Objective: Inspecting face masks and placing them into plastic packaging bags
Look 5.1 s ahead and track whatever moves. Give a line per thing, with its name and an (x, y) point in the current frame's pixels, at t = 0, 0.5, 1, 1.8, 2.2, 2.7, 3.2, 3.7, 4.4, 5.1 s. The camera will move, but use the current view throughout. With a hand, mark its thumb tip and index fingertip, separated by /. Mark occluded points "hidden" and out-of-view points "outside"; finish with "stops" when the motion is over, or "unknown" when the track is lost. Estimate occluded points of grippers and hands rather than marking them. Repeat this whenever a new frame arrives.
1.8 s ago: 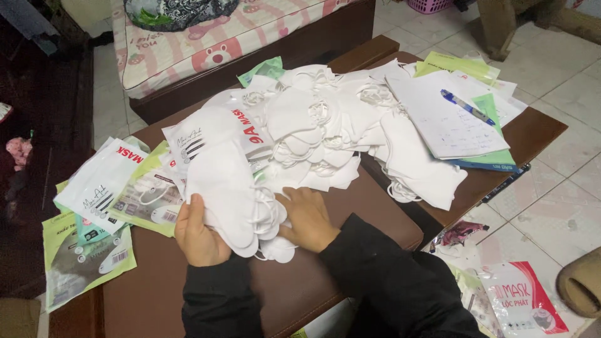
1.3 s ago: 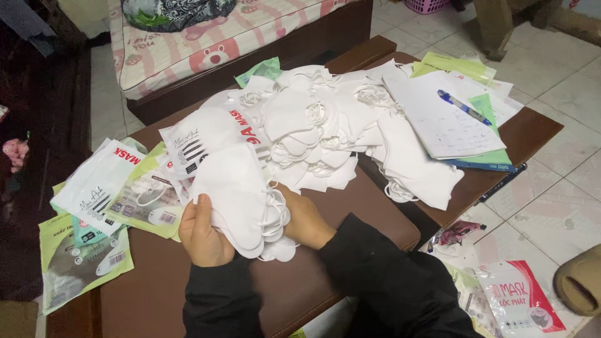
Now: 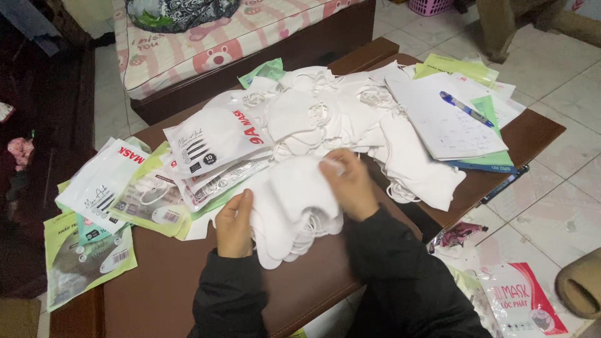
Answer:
stack of white face masks: (280, 225) (280, 213) (282, 213) (288, 223) (284, 223) (272, 209) (265, 204) (268, 207) (273, 206) (281, 220)
white face mask: hidden (324, 191) (320, 182) (290, 208) (294, 208) hidden hidden hidden hidden hidden
white face mask: hidden hidden hidden hidden hidden (316, 191) (321, 165) hidden hidden hidden
white face mask: hidden hidden hidden hidden hidden hidden hidden (309, 187) (315, 185) (283, 193)
left hand: (249, 191)/(253, 192) (251, 197)/(246, 195) (254, 197)/(249, 195) (259, 201)/(268, 194) (282, 207)/(285, 193) (258, 200)/(254, 186) (247, 198)/(244, 187) (254, 199)/(216, 177) (260, 202)/(263, 192) (274, 201)/(264, 185)
right hand: (323, 164)/(327, 158) (325, 185)/(337, 158) (337, 157)/(342, 153) (286, 195)/(295, 191) (295, 183)/(302, 170) (325, 188)/(327, 160) (343, 150)/(344, 144) (320, 180)/(328, 161) (326, 182)/(331, 165) (313, 172)/(313, 166)

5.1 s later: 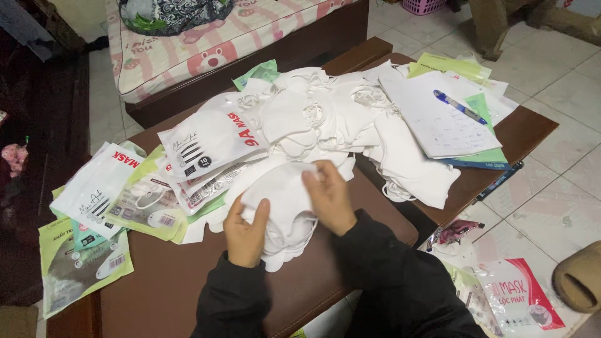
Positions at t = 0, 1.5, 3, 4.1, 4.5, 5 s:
stack of white face masks: (278, 222) (256, 198) (269, 209) (262, 206) stops
white face mask: hidden hidden hidden (302, 185) (305, 188) (316, 193)
left hand: (270, 202)/(260, 187) (236, 198)/(232, 187) (252, 200)/(232, 183) (239, 202)/(237, 192) stops
right hand: (309, 173)/(310, 167) (337, 154)/(342, 145) (343, 152)/(351, 148) (304, 198)/(307, 179) (313, 190)/(316, 174) (322, 187)/(327, 165)

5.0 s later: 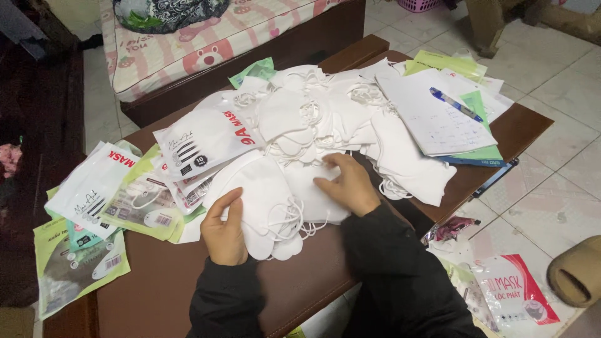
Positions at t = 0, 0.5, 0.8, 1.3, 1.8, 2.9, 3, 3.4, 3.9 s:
stack of white face masks: (260, 204) (252, 201) (255, 203) (260, 209) (246, 200) (245, 201) (245, 200) (243, 201) (237, 201)
white face mask: (313, 191) (322, 181) (307, 174) (275, 190) hidden hidden hidden hidden hidden
white face mask: hidden hidden hidden hidden (296, 186) (307, 191) (305, 193) (308, 172) hidden
left hand: (238, 199)/(236, 190) (231, 201)/(228, 189) (234, 194)/(237, 188) (241, 205)/(234, 190) (227, 198)/(184, 182) (229, 203)/(228, 191) (228, 202)/(228, 191) (222, 198)/(223, 189) (217, 200)/(203, 188)
right hand: (319, 184)/(324, 162) (336, 165)/(341, 137) (326, 164)/(332, 138) (303, 178)/(310, 156) (299, 204)/(308, 173) (320, 198)/(328, 175) (318, 199)/(324, 179) (327, 165)/(329, 156) (286, 202)/(288, 181)

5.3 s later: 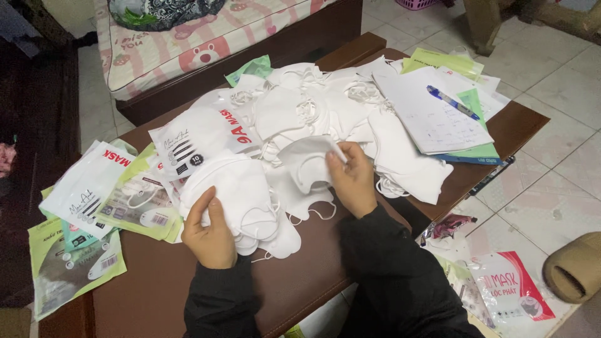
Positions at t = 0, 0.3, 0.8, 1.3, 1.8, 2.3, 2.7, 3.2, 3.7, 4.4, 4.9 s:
stack of white face masks: (233, 200) (269, 213) (209, 198) (214, 199) (229, 204) (240, 202) (248, 205) (217, 200) (213, 200) (258, 201) (281, 198)
white face mask: (308, 161) (272, 190) hidden hidden hidden hidden hidden hidden hidden hidden hidden
white face mask: (302, 197) (302, 197) (302, 197) (302, 197) (300, 194) (293, 173) (246, 190) hidden hidden hidden hidden
white face mask: (284, 240) (284, 240) (284, 240) (284, 240) (284, 240) (284, 240) (284, 240) (269, 235) (273, 236) (317, 171) (301, 161)
left hand: (216, 201)/(212, 188) (257, 203)/(248, 190) (176, 198)/(172, 188) (183, 199)/(177, 189) (200, 197)/(195, 189) (209, 193)/(206, 186) (239, 193)/(227, 194) (197, 195)/(184, 192) (191, 198)/(179, 196) (242, 194)/(233, 189) (264, 177)/(262, 175)
right hand: (333, 154)/(335, 148) (295, 183)/(306, 151) (261, 254)/(262, 206) (284, 222)/(283, 222) (319, 199)/(330, 173) (325, 162)/(329, 155) (284, 187)/(287, 186) (272, 229)/(272, 220) (270, 227)/(276, 192) (345, 173)/(355, 140) (332, 159)/(333, 154)

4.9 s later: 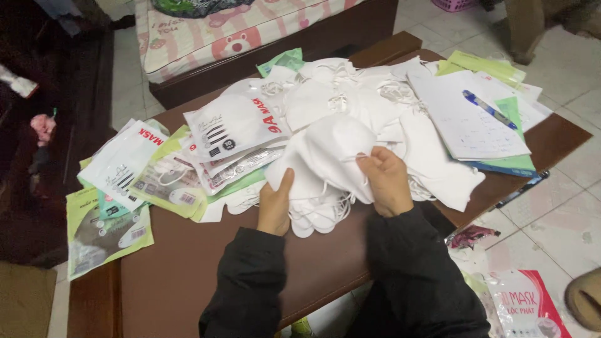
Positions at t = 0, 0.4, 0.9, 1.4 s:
white face mask: (340, 152) (319, 167) (335, 159) (302, 175)
left hand: (291, 167)/(289, 165) (295, 173)/(291, 169) (288, 184)/(291, 184) (283, 182)/(284, 166)
right hand: (360, 156)/(361, 152) (343, 168)/(348, 160) (361, 153)/(363, 150) (313, 185)/(318, 171)

